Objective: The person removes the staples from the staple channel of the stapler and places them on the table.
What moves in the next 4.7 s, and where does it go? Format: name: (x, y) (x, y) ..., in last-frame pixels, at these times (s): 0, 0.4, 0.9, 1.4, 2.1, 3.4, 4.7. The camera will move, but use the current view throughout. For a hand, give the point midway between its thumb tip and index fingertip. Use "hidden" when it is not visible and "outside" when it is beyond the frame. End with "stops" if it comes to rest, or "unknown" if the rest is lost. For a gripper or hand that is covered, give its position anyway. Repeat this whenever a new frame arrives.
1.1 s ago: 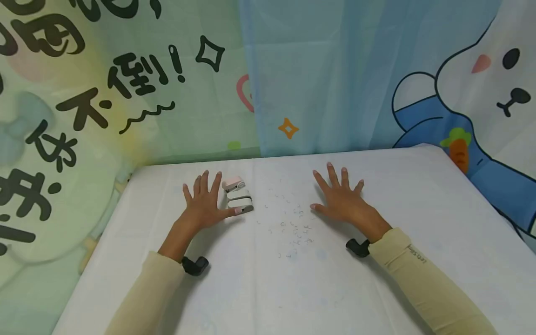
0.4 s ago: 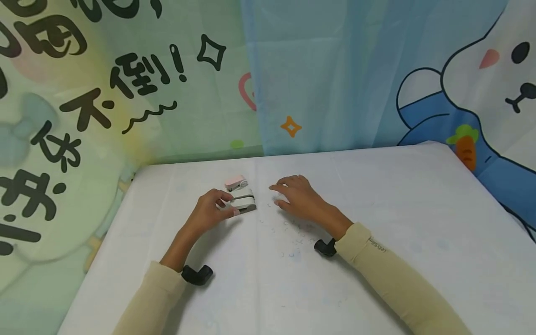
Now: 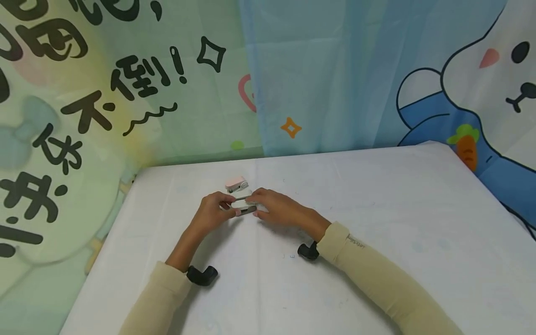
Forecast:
white and gray mini stapler: (244, 206) (244, 206) (252, 213) (272, 218) (274, 225) (287, 222) (273, 226)
left hand: (250, 205) (252, 207) (263, 216) (282, 217) (284, 226) stops
right hand: (262, 205) (260, 205) (267, 212) (286, 217) (281, 227) (314, 216) (285, 223)

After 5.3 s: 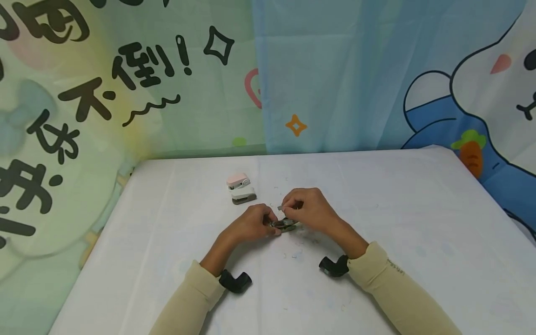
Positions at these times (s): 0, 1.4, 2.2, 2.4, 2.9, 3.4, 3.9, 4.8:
white and gray mini stapler: (285, 225) (292, 223) (290, 223) (291, 222) (288, 220) (289, 220) (301, 198) (338, 192)
small strip of staples: (281, 207) (289, 183) stops
left hand: (288, 226) (289, 226) (289, 226) (289, 226) (289, 226) (290, 225) (301, 202) (334, 194)
right hand: (295, 209) (302, 182) (314, 182) (315, 183) (309, 216) (311, 212) (321, 191) (356, 184)

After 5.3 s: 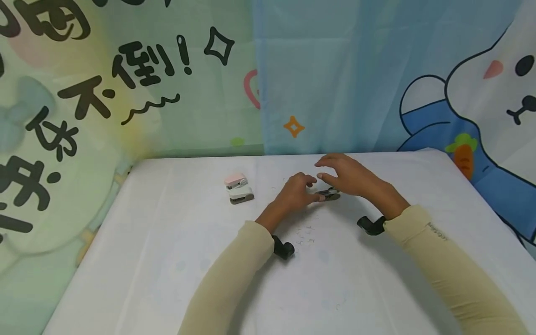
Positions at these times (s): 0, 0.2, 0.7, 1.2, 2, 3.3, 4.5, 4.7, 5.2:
white and gray mini stapler: (241, 195) (241, 195) (241, 195) (241, 193) (240, 194) (266, 207) (271, 213) stops
left hand: (328, 188) (314, 187) (255, 188) (246, 192) (248, 197) (274, 210) (275, 218) stops
right hand: (326, 172) (312, 171) (280, 181) (261, 183) (254, 194) (272, 202) (282, 208) (284, 209) (291, 210)

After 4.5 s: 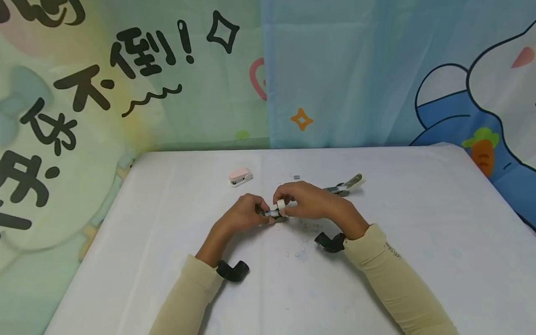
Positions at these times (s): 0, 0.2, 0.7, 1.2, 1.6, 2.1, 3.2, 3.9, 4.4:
small strip of staples: hidden hidden hidden hidden hidden hidden (270, 203) (287, 190) (291, 191)
right hand: (289, 206) (291, 207) (298, 209) (292, 203) (286, 215) (282, 215) (285, 202) (303, 189) (304, 191)

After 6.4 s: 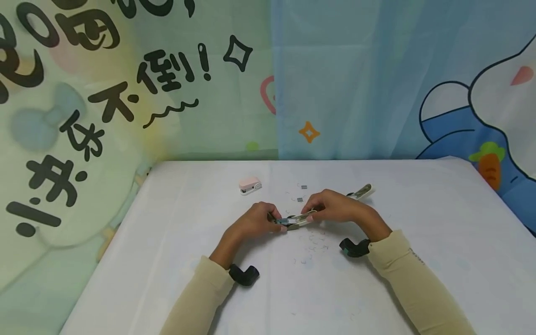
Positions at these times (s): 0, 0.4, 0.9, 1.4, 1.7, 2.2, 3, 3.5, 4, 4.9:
white and gray mini stapler: (295, 221) (305, 222) (336, 225) (358, 227) (358, 228) (355, 216) stops
pink mini stapler: (250, 186) (250, 186) (250, 186) (250, 186) (250, 186) (250, 186) (250, 186) (250, 186) (249, 187) (267, 210)
left hand: (293, 224) (303, 226) (332, 227) (350, 228) (350, 229) (347, 214) (273, 177) (258, 180) (260, 191) (275, 213)
right hand: (314, 216) (325, 216) (354, 217) (376, 218) (373, 219) (346, 196) (285, 177) (270, 178) (265, 186) (285, 210)

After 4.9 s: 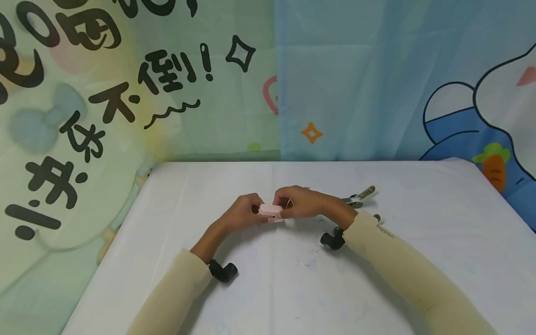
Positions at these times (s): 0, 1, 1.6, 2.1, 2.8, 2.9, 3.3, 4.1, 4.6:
pink mini stapler: (271, 212) (286, 231) (287, 233) (293, 234) (286, 238) (283, 238) (280, 237) (281, 238) (291, 238)
left hand: (278, 215) (293, 236) (293, 238) stops
right hand: (288, 212) (302, 233) (301, 236) (310, 233) (292, 226) (292, 232) (296, 238) (295, 235) (298, 224)

